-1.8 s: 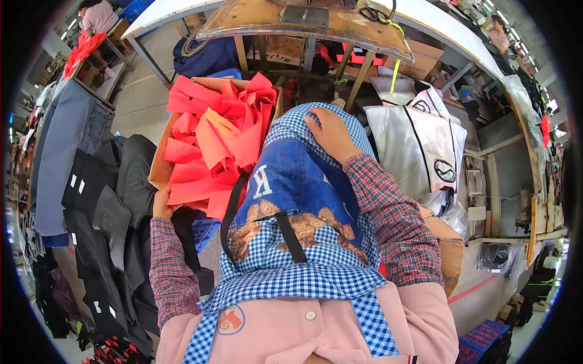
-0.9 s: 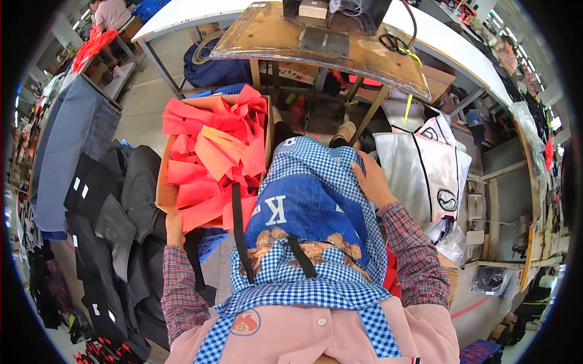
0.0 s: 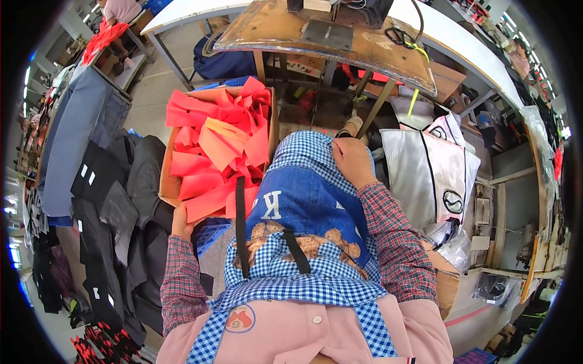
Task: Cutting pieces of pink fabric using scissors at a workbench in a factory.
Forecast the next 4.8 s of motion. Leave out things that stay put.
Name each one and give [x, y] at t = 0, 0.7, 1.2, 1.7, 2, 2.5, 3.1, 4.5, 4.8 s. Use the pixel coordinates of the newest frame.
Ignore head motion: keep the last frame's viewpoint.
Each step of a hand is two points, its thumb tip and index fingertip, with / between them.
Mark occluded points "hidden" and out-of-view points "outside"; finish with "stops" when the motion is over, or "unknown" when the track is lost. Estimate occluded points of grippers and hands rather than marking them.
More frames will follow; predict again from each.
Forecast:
cardboard box of pink fabric: [219, 151] [212, 142] [216, 141] [210, 129] stops
black-handled scissors: [401, 37] [401, 37] [401, 37] [399, 36] [407, 42] [440, 70] [319, 118] [347, 126] [347, 127]
pink fabric piece: [223, 142] [223, 142] [223, 142] [223, 142] [223, 142] [203, 128] [287, 129] [292, 153] [291, 153]
left hand: [187, 199]/[193, 197] [181, 186]/[186, 186] [186, 175]/[165, 169] [308, 174]/[306, 168] [224, 145]/[223, 138] [220, 138]/[229, 128] [275, 119]/[271, 98] [286, 147]/[290, 149] [285, 149]/[291, 148]
right hand: [334, 145]/[336, 143] [347, 138]/[350, 125] [359, 116]/[363, 117] [402, 41]/[404, 40] [407, 39]/[414, 40] [435, 78]/[435, 67] [302, 131]/[310, 103] [341, 141]/[334, 116] [342, 139]/[339, 123]

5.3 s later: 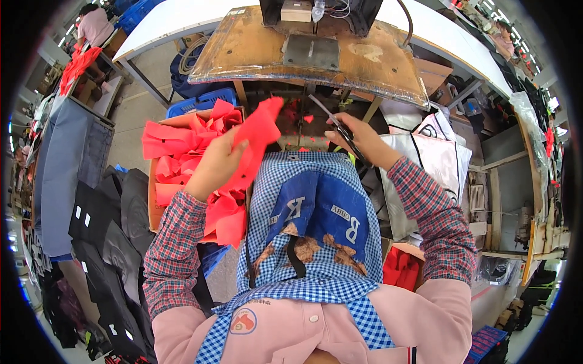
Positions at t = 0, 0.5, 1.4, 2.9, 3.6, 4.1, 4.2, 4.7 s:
black-handled scissors: [341, 130] [331, 173] [330, 173] [357, 153] [364, 153] [372, 157] [366, 154] [362, 162]
pink fabric piece: [253, 141] [260, 29] [283, 24] [306, 182] [309, 179] [317, 163] [316, 161] [311, 167]
left hand: [246, 143]/[248, 128] [245, 47]/[251, 23] [269, 39]/[275, 18] [315, 144]/[321, 139] [309, 160]/[314, 149] [307, 156]/[313, 144] [302, 155]/[309, 143] [301, 160]/[306, 149]
right hand: [328, 136]/[332, 123] [325, 165]/[316, 175] [325, 168]/[316, 175] [332, 156]/[338, 136] [339, 156]/[347, 133] [346, 163]/[355, 140] [353, 169]/[361, 143] [362, 178]/[358, 146]

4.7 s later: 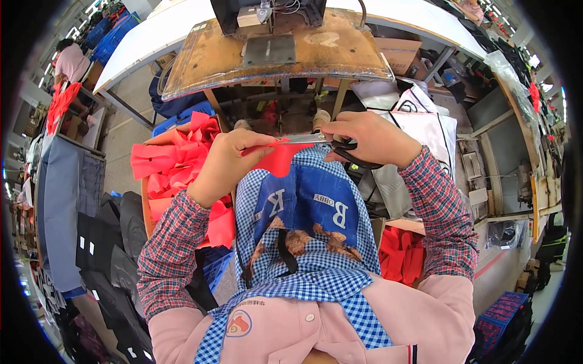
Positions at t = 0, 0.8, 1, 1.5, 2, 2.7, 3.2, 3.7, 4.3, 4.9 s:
black-handled scissors: [330, 143] [331, 147] [327, 145] [322, 128] [318, 170] [318, 169] [353, 172] [457, 254] [385, 198] [349, 135]
pink fabric piece: [278, 157] [273, 156] [271, 153] [258, 131] [188, 53] [190, 49] [319, 189] [429, 261] hidden hidden
left hand: [269, 152]/[272, 140] [265, 150]/[267, 138] [261, 146]/[264, 135] [249, 126]/[252, 117] [233, 44]/[238, 36] [240, 37]/[243, 32] [310, 168]/[313, 156] [252, 303]/[245, 283] [234, 259]/[231, 258] [177, 186]/[172, 178]
right hand: [332, 159]/[323, 129] [321, 162]/[320, 141] [316, 160]/[318, 142] [314, 144]/[315, 133] [311, 164]/[303, 171] [312, 166]/[305, 171] [331, 169]/[317, 152] [456, 241]/[454, 233] [385, 183]/[379, 177] [342, 149]/[352, 133]

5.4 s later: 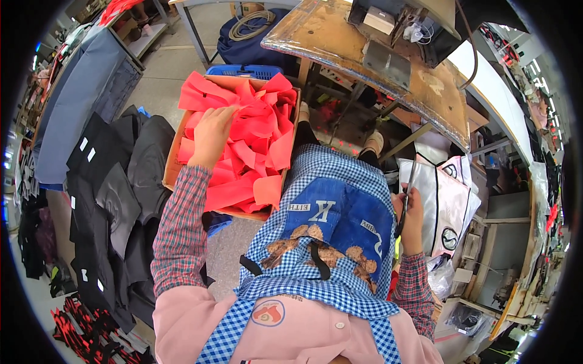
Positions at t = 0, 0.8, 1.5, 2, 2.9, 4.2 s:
black-handled scissors: [406, 196] [347, 187] [363, 179] [375, 177] [374, 196] [383, 170]
pink fabric piece: [235, 118] [333, 174] [326, 186] [323, 186] [313, 198] [333, 92]
left hand: [232, 120]/[234, 113] [341, 184]/[328, 156] [320, 175]/[326, 170] [320, 185]/[323, 174] [317, 197]/[323, 187] [320, 113]/[334, 97]
right hand: [393, 197]/[403, 187] [331, 196]/[342, 174] [346, 184]/[353, 169] [364, 180]/[362, 172] [368, 211]/[365, 184] [374, 172]/[371, 174]

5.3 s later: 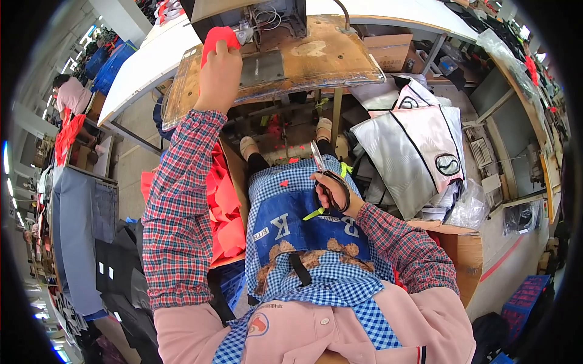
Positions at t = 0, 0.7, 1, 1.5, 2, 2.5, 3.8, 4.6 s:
black-handled scissors: hidden [323, 180] [321, 178] [329, 178] [322, 177] [297, 175] [312, 186] [311, 191]
pink fabric piece: [220, 44] [252, 64] [464, 257] hidden hidden hidden hidden hidden
pink fabric piece: [148, 184] [148, 184] [148, 184] [148, 184] [150, 175] [251, 202] [249, 212] [256, 214]
left hand: [227, 64]/[227, 57] [255, 90]/[262, 75] [464, 254]/[486, 217] [163, 186]/[145, 192] [147, 175]/[147, 169] [225, 197]/[227, 188] [254, 215]/[249, 205] [260, 219]/[256, 211]

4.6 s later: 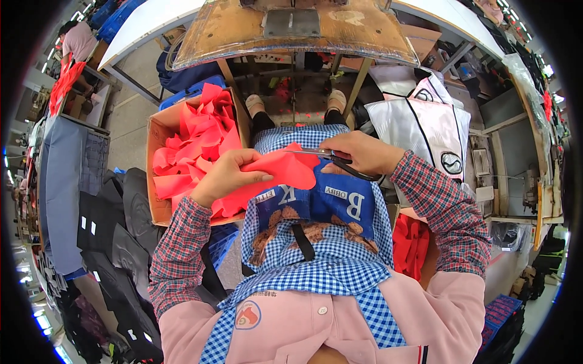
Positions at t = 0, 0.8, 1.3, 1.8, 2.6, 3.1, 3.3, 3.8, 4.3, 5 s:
black-handled scissors: [332, 157] [345, 134] [393, 127] [380, 139] [359, 159] [340, 182] [343, 175] [343, 174] [327, 148] [345, 161]
pink fabric piece: [273, 171] [280, 157] [333, 44] [324, 21] [375, 46] hidden hidden hidden hidden hidden
pink fabric piece: hidden hidden hidden hidden hidden hidden hidden [200, 139] [223, 119] [303, 157]
left hand: [270, 178]/[266, 170] [277, 159]/[271, 152] [326, 37]/[322, 34] [315, 12]/[311, 10] [373, 38]/[373, 33] [314, 151]/[317, 133] [197, 150]/[194, 139] [201, 146]/[194, 141] [205, 126]/[208, 124] [277, 156]/[289, 158]
right hand: [326, 175]/[324, 151] [338, 146]/[338, 130] [387, 120]/[378, 124] unknown

